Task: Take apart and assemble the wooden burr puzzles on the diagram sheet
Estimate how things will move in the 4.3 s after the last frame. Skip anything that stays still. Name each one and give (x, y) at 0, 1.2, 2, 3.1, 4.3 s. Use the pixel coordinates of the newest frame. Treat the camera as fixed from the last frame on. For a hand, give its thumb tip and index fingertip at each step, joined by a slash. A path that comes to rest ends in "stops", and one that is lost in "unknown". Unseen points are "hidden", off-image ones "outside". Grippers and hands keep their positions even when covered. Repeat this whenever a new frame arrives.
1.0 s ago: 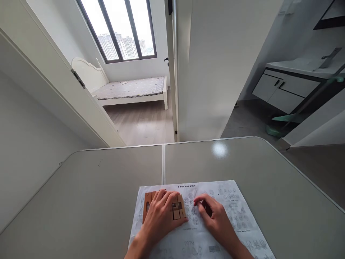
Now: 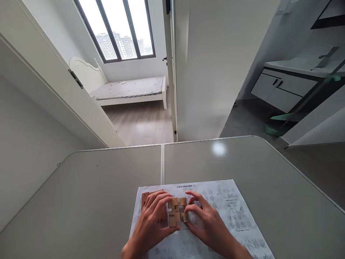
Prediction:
pale notched wooden puzzle bar marked 3: (184, 209) (195, 209) (187, 224) (185, 228) (184, 229)
pale notched wooden puzzle bar: (172, 214) (179, 222) (181, 222) (190, 225) (190, 225)
left hand: (177, 225)/(174, 201) (184, 250)/(178, 209) (175, 221)/(197, 229) (181, 227)/(194, 217) (182, 224)/(193, 215)
right hand: (191, 219)/(187, 216) (199, 223)/(192, 199) (193, 242)/(184, 213) (189, 256)/(185, 219) (191, 249)/(186, 220)

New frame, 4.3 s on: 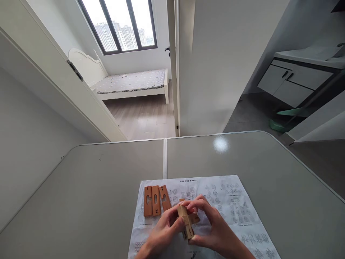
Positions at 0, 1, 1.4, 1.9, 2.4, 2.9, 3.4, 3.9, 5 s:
pale notched wooden puzzle bar marked 3: (186, 222) (178, 209) (181, 212) (184, 217) (186, 224) (188, 225) (180, 220) (186, 217) (183, 214)
pale notched wooden puzzle bar: (192, 219) (172, 204) (174, 205) (177, 211) (183, 212) (184, 216) (185, 225) (191, 224) (185, 213)
pale notched wooden puzzle bar: (182, 201) (183, 218) (190, 204) (196, 204) (194, 214) (195, 218) (188, 219) (194, 216) (188, 212)
left hand: (184, 218)/(195, 209) (169, 199)/(179, 209) (172, 202)/(180, 209) (177, 210)/(183, 216) (180, 218)/(186, 223) (180, 217)/(185, 213) (179, 217)/(181, 209) (199, 239)/(187, 206) (188, 224)/(181, 204)
right hand: (192, 242)/(188, 214) (187, 224)/(179, 203) (189, 215)/(189, 196) (202, 213)/(193, 193) (203, 226)/(190, 202) (202, 224)/(186, 208) (193, 233)/(187, 213) (199, 218)/(189, 210) (187, 223)/(189, 217)

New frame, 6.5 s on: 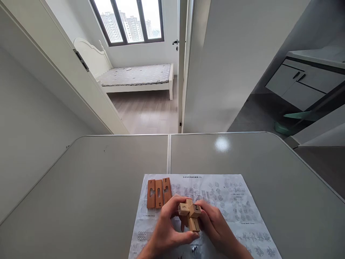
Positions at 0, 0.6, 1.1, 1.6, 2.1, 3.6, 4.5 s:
pale notched wooden puzzle bar marked 3: (187, 211) (186, 215) (187, 216) (189, 227) (215, 184) (236, 189) (236, 189)
pale notched wooden puzzle bar: (192, 217) (192, 223) (193, 224) (194, 228) (215, 184) (236, 189) (236, 189)
pale notched wooden puzzle bar: (195, 211) (195, 216) (195, 218) (198, 227) (215, 186) (236, 189) (236, 189)
reddish wooden slat with C-shaped slot: (151, 194) (151, 194) (151, 194) (151, 194) (151, 194) (160, 196) hidden
reddish wooden slat with oval slot: (159, 194) (159, 194) (159, 194) (159, 194) (159, 194) (168, 194) (172, 193)
reddish wooden slat with C-shaped slot: (167, 191) (167, 191) (167, 191) (167, 191) (167, 191) (175, 193) (181, 193)
left hand: (197, 238)/(190, 206) (198, 247)/(190, 210) (197, 244)/(192, 210) (197, 246)/(194, 210) (171, 198)/(171, 188) (157, 187)/(156, 188) (171, 198)/(174, 185)
right hand: (198, 210)/(196, 222) (198, 214)/(199, 231) (199, 215)/(190, 228) (196, 210)/(206, 246) (215, 188)/(208, 201) (202, 199)/(202, 209) (188, 219)/(177, 201)

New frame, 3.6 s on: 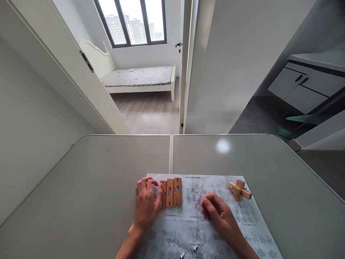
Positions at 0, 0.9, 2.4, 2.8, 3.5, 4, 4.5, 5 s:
reddish wooden slat with oval slot: (170, 193) (175, 192) (186, 195) (190, 193) (192, 198) (184, 190) (189, 192) (191, 200)
reddish wooden slat with C-shaped slot: (177, 192) (183, 192) (191, 205) (192, 200) (194, 204) (190, 205) (191, 202) (190, 198)
left hand: (159, 186)/(158, 187) (173, 197)/(176, 184) (180, 204)/(187, 193) (183, 205)/(189, 188) (185, 210)/(192, 192) (175, 198)/(181, 187) (181, 202)/(189, 190) (186, 206)/(188, 199)
right hand: (205, 199)/(204, 209) (190, 218)/(179, 200) (197, 210)/(197, 218) (198, 206)/(198, 214) (196, 207)/(199, 216) (193, 218)/(204, 226) (195, 214)/(201, 224) (194, 210)/(196, 219)

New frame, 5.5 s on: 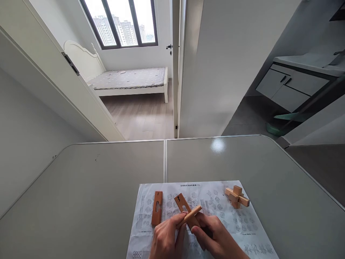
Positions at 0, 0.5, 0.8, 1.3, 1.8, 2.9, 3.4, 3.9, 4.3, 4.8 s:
reddish wooden slat with C-shaped slot: (157, 208) (157, 208) (157, 208) (157, 208) (157, 205) (185, 221) (184, 225) (193, 241) (195, 242) (195, 247)
reddish wooden slat with oval slot: (189, 217) (190, 215) (190, 215) (195, 209) (197, 207) (196, 210) (196, 217) (186, 239) (187, 240) (184, 241)
reddish wooden slat with C-shaped slot: (187, 212) (186, 212) (186, 213) (194, 204) (196, 202) (191, 206) (189, 210) (189, 228) (190, 228) (187, 234)
left hand: (182, 224)/(186, 218) (181, 224)/(186, 217) (181, 224)/(187, 219) (173, 218)/(176, 210) (161, 202)/(153, 206) (171, 219)/(181, 219) (167, 218)/(178, 219) (177, 225)/(183, 221) (182, 226)/(184, 233) (176, 222)/(180, 230)
right hand: (191, 229)/(196, 237) (191, 228)/(195, 237) (191, 228)/(199, 239) (198, 217)/(196, 226) (200, 214)/(198, 225) (199, 215)/(198, 231) (191, 227)/(182, 233) outside/(185, 258) outside outside

